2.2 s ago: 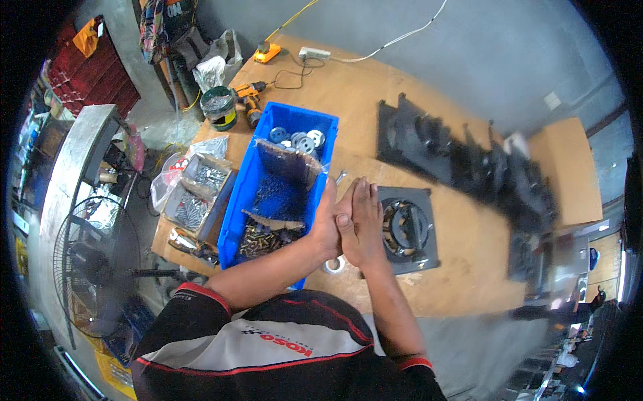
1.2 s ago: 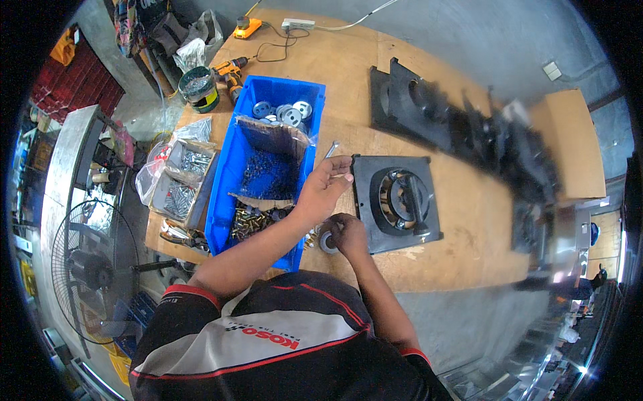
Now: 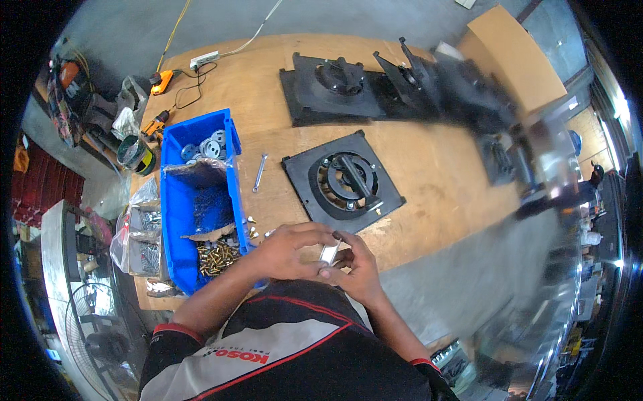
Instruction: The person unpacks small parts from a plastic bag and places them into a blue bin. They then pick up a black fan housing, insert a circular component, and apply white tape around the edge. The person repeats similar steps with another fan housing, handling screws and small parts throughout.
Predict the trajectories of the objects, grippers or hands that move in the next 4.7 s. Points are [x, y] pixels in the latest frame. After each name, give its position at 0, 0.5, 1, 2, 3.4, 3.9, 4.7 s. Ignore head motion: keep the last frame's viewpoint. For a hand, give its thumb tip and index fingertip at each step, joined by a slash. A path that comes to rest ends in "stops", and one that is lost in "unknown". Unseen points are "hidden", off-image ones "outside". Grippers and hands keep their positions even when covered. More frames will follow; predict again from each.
white tape roll: [331, 252] [366, 239] [383, 214] [371, 210] [356, 223] [363, 237] [374, 222]
left hand: [324, 269]/[331, 243] [354, 245]/[354, 238] [370, 213]/[373, 207] [359, 216]/[366, 209] [348, 216]/[371, 214] [358, 222]/[370, 217] [364, 223]/[378, 203]
right hand: [320, 272]/[335, 233] [349, 246]/[372, 225] [366, 221]/[373, 218] [359, 219]/[365, 212] [350, 230]/[347, 232] [359, 250]/[354, 242] [370, 232]/[363, 226]

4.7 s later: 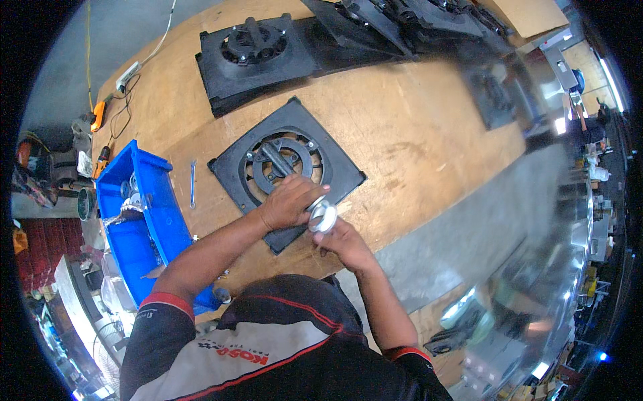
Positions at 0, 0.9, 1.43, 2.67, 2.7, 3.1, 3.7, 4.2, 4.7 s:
white tape roll: [323, 219] [312, 234] [311, 232] [337, 209] [339, 206] [341, 195] [332, 196] [321, 209] [317, 217]
left hand: [316, 216]/[326, 191] [317, 211]/[329, 199] [315, 211]/[317, 207] [319, 216]/[328, 195] [319, 216]/[329, 195] [322, 216]/[323, 203] stops
right hand: [316, 235]/[310, 225] [304, 255]/[302, 245] [303, 254]/[301, 244] [334, 221]/[325, 213] [338, 217]/[329, 209] [347, 200]/[337, 199] [328, 209]/[326, 207] [309, 219]/[314, 209] [303, 226]/[307, 216]

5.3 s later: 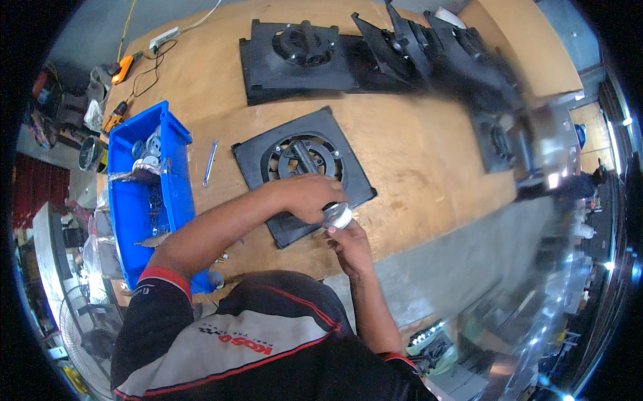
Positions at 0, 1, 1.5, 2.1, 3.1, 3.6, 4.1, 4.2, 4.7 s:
white tape roll: [338, 216] [354, 205] [346, 207] [337, 215] [334, 218] [321, 233] [341, 220] [343, 219] [354, 210]
left hand: [324, 218]/[343, 205] [334, 216]/[356, 194] [334, 217]/[348, 202] [330, 219]/[339, 209] [332, 219]/[338, 212] [329, 220]/[335, 212] [327, 217]/[344, 206] [330, 216]/[345, 205] [335, 215]/[353, 193]
right hand: [329, 228]/[329, 219] [354, 211]/[354, 205] [346, 207]/[343, 201] [333, 218]/[332, 214] [322, 219]/[327, 213] [327, 222]/[318, 226] [346, 222]/[337, 217] [347, 222]/[340, 215] [358, 216]/[353, 207]

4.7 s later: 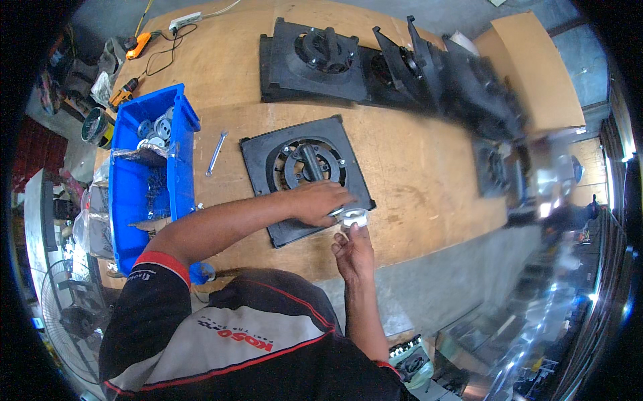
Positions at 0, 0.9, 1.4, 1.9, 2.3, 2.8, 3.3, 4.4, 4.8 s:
white tape roll: [354, 218] [354, 205] [353, 198] [373, 227] stops
left hand: [333, 221]/[353, 201] [330, 221]/[348, 197] [326, 218]/[347, 187] [326, 218]/[335, 209] [342, 205]/[345, 191] [260, 211]/[262, 192] [258, 215]/[262, 197] [256, 218]/[261, 198] [254, 222]/[261, 200]
right hand: [356, 224]/[352, 215] [340, 214]/[342, 210] [347, 211]/[350, 206] [366, 238]/[371, 229] [335, 226]/[344, 217] [322, 218]/[322, 218] [332, 216]/[340, 212] [338, 213]/[343, 212] [347, 211]/[337, 217]

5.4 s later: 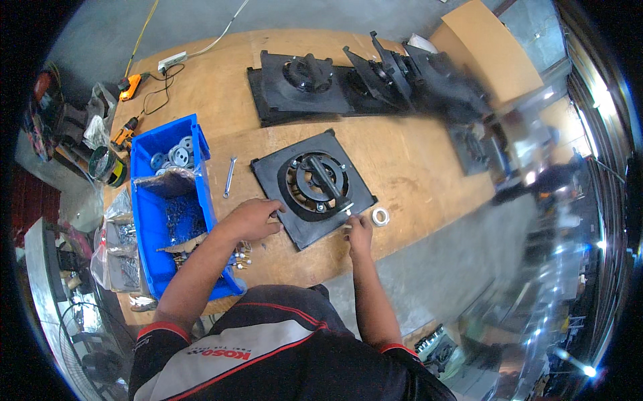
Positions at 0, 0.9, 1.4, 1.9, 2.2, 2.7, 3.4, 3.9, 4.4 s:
black square fan housing: [313, 186] [313, 187] [314, 187] [314, 187] [314, 187] [314, 186] [284, 195] stops
left hand: [277, 229]/[281, 210] [275, 230]/[279, 211] [277, 230]/[281, 211] [276, 229]/[281, 210] [276, 228]/[280, 208] [278, 222]/[277, 203] [207, 321]/[202, 320] [327, 338]/[326, 340] [338, 328]/[335, 329]
right hand: [352, 214]/[348, 217] [352, 210]/[344, 216] [351, 211]/[343, 218] [351, 208]/[347, 213] [349, 211]/[343, 218] [350, 207]/[342, 215] [256, 168]/[253, 160] [217, 177]/[214, 169] [216, 178]/[212, 169]

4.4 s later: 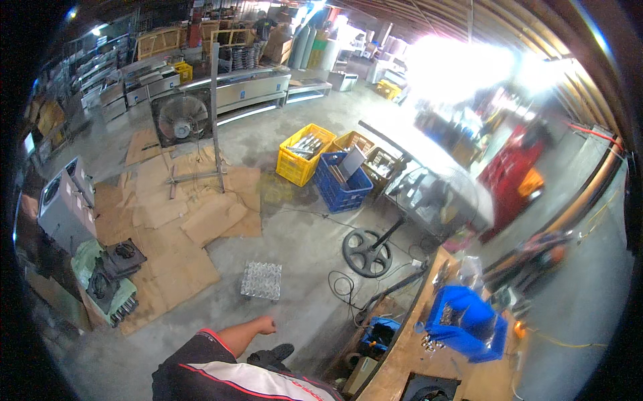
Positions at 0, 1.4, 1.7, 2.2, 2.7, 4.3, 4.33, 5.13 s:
black square fan housing: [432, 390] outside outside hidden hidden outside outside outside
left hand: [273, 332]/[270, 329] [304, 356]/[301, 355] [281, 352]/[281, 350] [298, 375]/[296, 369] [205, 354]/[204, 350] [165, 377]/[165, 374] [168, 376]/[168, 373] outside

